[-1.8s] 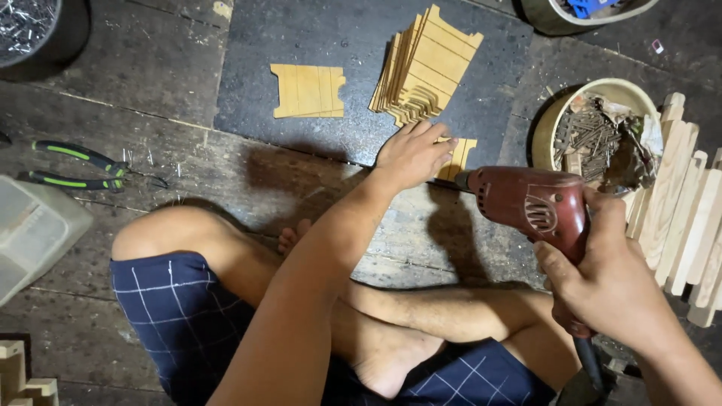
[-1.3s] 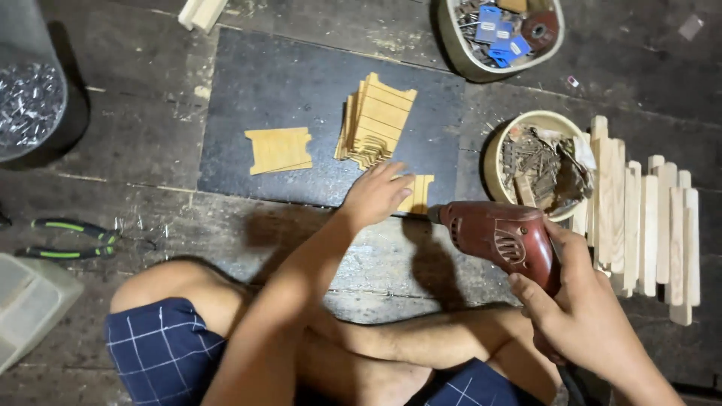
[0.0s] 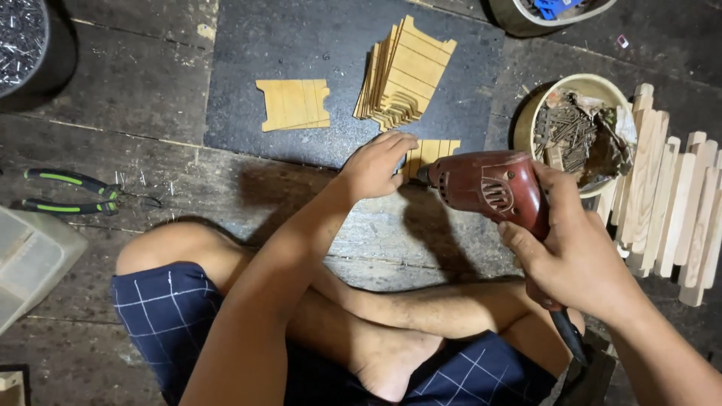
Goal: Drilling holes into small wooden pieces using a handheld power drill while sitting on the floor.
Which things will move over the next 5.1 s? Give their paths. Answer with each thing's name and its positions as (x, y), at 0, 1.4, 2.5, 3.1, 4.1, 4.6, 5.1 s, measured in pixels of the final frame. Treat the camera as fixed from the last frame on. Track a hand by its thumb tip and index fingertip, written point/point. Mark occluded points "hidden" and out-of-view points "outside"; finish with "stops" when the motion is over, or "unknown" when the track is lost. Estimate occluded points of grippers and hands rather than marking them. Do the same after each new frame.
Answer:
dark red power drill: (492, 189) (554, 221) (527, 199) (522, 195) (520, 184) (492, 186) (481, 186)
left hand: (395, 175)/(413, 144) (410, 165)/(441, 144) (443, 153)/(442, 141) (441, 154)/(442, 144) (421, 175)/(437, 138) (396, 172)/(421, 138) (391, 171)/(420, 139)
right hand: (512, 230)/(538, 173) (572, 273)/(614, 215) (546, 239)/(580, 184) (542, 236)/(571, 186) (540, 230)/(576, 174) (513, 226)/(540, 174) (503, 227)/(527, 174)

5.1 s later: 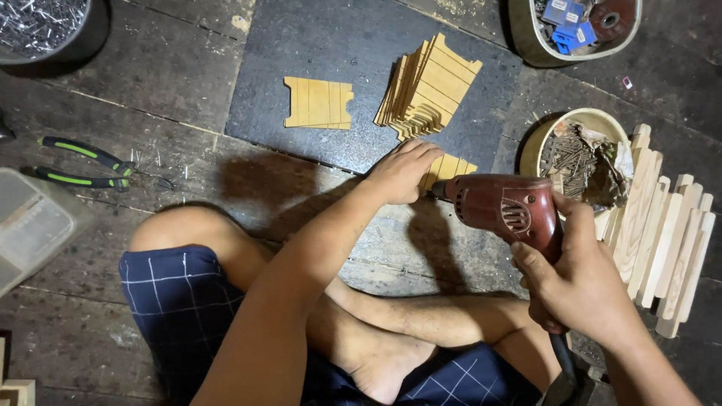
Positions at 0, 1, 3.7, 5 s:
notched yellow wooden piece: (447, 171) (444, 163) (335, 130) (335, 130)
left hand: (408, 180)/(439, 152) (402, 172)/(435, 142) (497, 127)/(472, 38) (466, 111)/(456, 54)
right hand: (525, 251)/(552, 203) (512, 242)/(540, 206) unknown

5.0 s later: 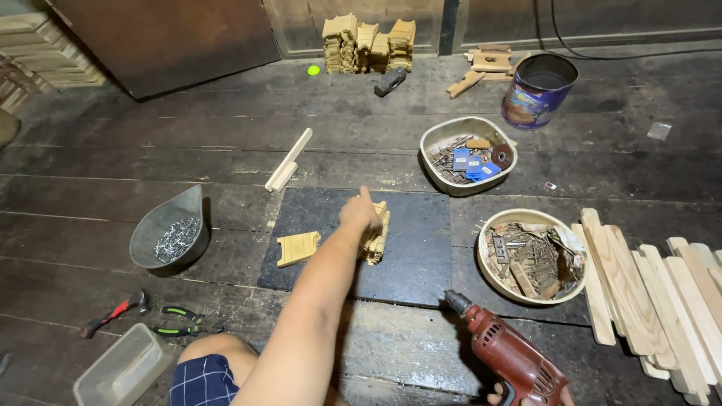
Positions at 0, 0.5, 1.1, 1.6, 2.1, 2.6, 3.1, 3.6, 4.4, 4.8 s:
dark red power drill: hidden hidden (531, 354) (466, 301) (452, 287) (447, 285) (446, 284) (439, 282) (431, 282) (428, 283)
notched yellow wooden piece: (375, 221) (425, 257) (415, 277) (433, 295) (435, 293) (436, 293) (435, 294) (433, 294) (439, 292) (439, 292)
left hand: (381, 226)/(363, 200) (448, 265)/(415, 239) (392, 286)/(383, 269) (420, 308)/(424, 279) (421, 307)/(424, 278) (420, 305)/(425, 278) (421, 306)/(424, 278) (419, 306)/(423, 278) (411, 307)/(420, 282) (406, 306)/(421, 284)

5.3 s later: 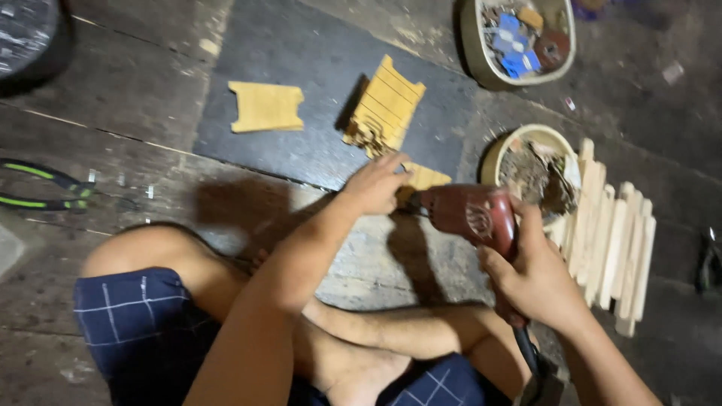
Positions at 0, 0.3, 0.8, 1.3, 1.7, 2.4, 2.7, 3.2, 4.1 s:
dark red power drill: (474, 215) (511, 220) (543, 253) (525, 244) (515, 233) (505, 231) (502, 228) (494, 228) (481, 226)
left hand: (382, 193)/(410, 174) (395, 197)/(409, 168) (419, 195)/(434, 164) (425, 170)/(421, 155) (423, 180)/(423, 166) (426, 179)/(424, 166) (424, 181)/(421, 170) (392, 204)/(408, 183) (393, 206)/(408, 188)
right hand: (491, 256)/(509, 200) (527, 267)/(550, 200) (551, 300)/(581, 244) (536, 287)/(560, 234) (527, 275)/(552, 223) (518, 270)/(541, 220) (517, 267)/(539, 217) (506, 268)/(528, 212) (497, 265)/(516, 211)

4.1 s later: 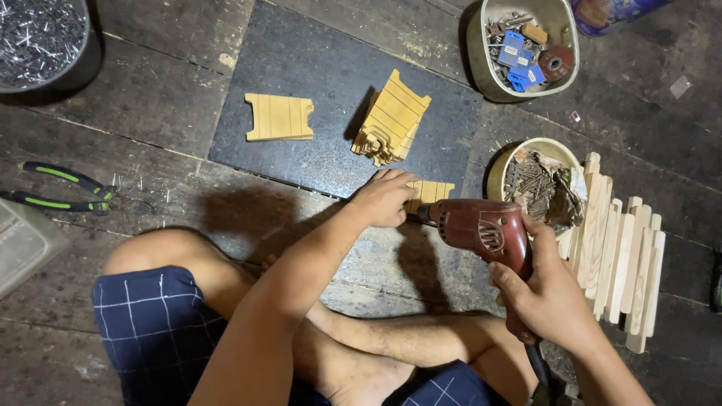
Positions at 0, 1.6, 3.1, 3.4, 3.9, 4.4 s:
dark red power drill: (485, 230) (535, 301) (512, 319) (553, 270) (505, 217) (503, 209)
notched yellow wooden piece: (428, 196) (294, 100) (266, 97) stops
notched yellow wooden piece: (397, 108) (397, 108) (427, 150) (434, 186) (423, 183) (421, 181)
left hand: (399, 212)/(414, 194) (316, 144)/(302, 89) (408, 153)/(443, 134) (418, 208)/(437, 166) (424, 175)/(430, 169) (424, 174)/(430, 167)
right hand: (500, 267)/(519, 216) outside (524, 364)/(561, 322) (557, 317)/(597, 271) (516, 255)/(539, 207) (516, 242)/(535, 199)

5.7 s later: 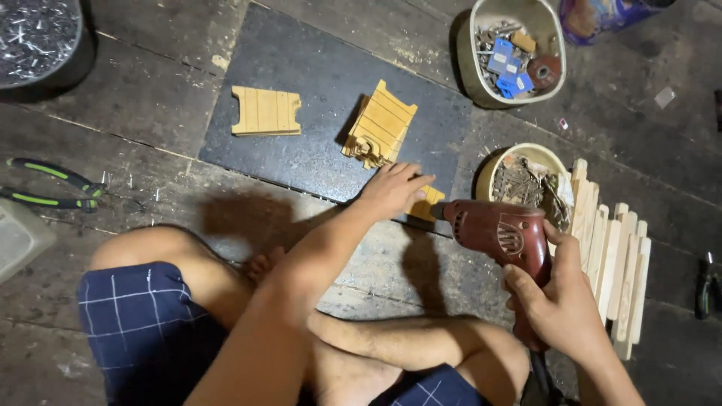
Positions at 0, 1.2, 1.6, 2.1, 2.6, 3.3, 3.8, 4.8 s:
dark red power drill: (503, 232) (472, 234) (461, 228) (534, 259) (524, 262) (503, 244) (490, 233) (482, 231)
left hand: (422, 193)/(432, 175) (385, 211)/(407, 188) (381, 205)/(403, 186) (406, 204)/(436, 180) (417, 193)/(412, 175) (417, 183)/(412, 178) stops
right hand: (515, 275)/(543, 230) (485, 271)/(509, 225) (475, 264)/(497, 216) (539, 308)/(578, 263) (533, 306)/(566, 259) (513, 283)/(541, 238) (503, 273)/(529, 226) (498, 268)/(524, 228)

